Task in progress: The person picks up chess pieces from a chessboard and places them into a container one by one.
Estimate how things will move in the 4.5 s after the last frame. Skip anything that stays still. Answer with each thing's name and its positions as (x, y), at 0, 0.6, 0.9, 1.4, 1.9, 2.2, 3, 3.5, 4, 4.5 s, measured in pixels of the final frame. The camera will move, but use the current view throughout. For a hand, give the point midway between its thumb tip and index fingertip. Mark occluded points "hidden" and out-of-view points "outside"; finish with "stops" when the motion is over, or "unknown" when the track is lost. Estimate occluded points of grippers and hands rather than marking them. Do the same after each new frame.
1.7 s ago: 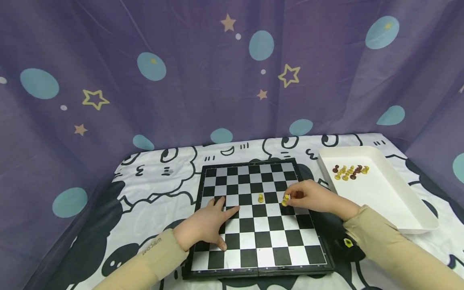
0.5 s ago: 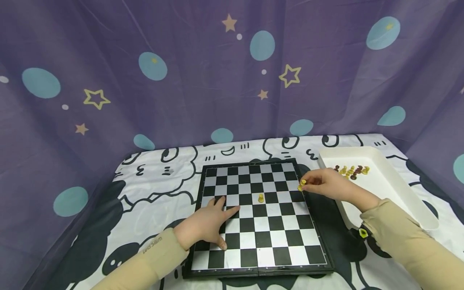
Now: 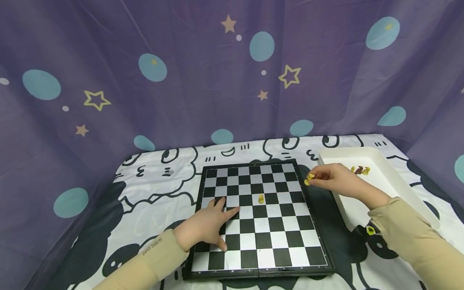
tall gold chess piece: (309, 179) (326, 172) (335, 166) (344, 161) (355, 162) (359, 163) (364, 170) (363, 173) stops
right hand: (304, 182) (320, 174) (329, 169) (338, 162) (350, 163) (353, 165) (358, 172) (359, 175) stops

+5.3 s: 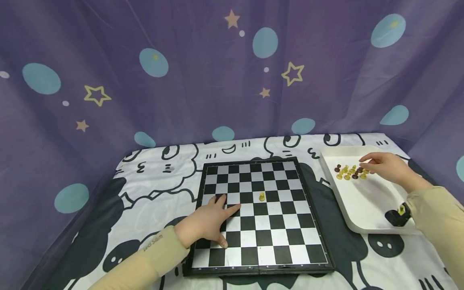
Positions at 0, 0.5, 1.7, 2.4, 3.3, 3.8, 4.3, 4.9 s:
right hand: (354, 164) (337, 164) (302, 178) (285, 180) (261, 189) (256, 193) (254, 198) (255, 200)

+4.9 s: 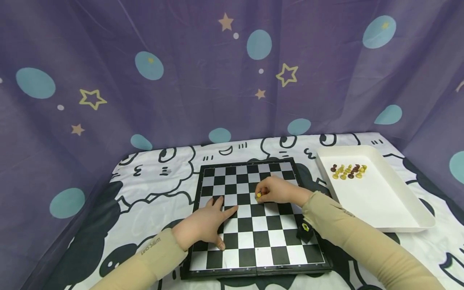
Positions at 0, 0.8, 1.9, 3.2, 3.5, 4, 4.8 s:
small gold chess piece: (258, 195) (258, 187) (276, 183) (305, 170) (317, 163) (341, 152) (363, 159)
right hand: (252, 201) (250, 193) (269, 188) (296, 174) (307, 167) (330, 157) (352, 161)

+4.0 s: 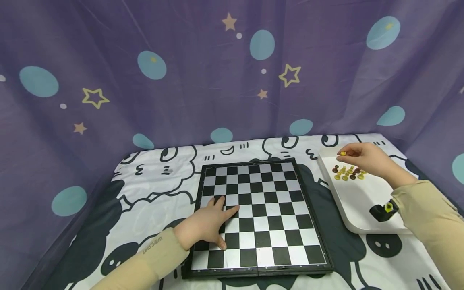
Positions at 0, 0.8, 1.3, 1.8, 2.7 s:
small gold chess piece: (343, 153) (365, 160) (370, 165) (372, 166) hidden
right hand: (332, 158) (355, 162) (362, 168) (364, 169) unknown

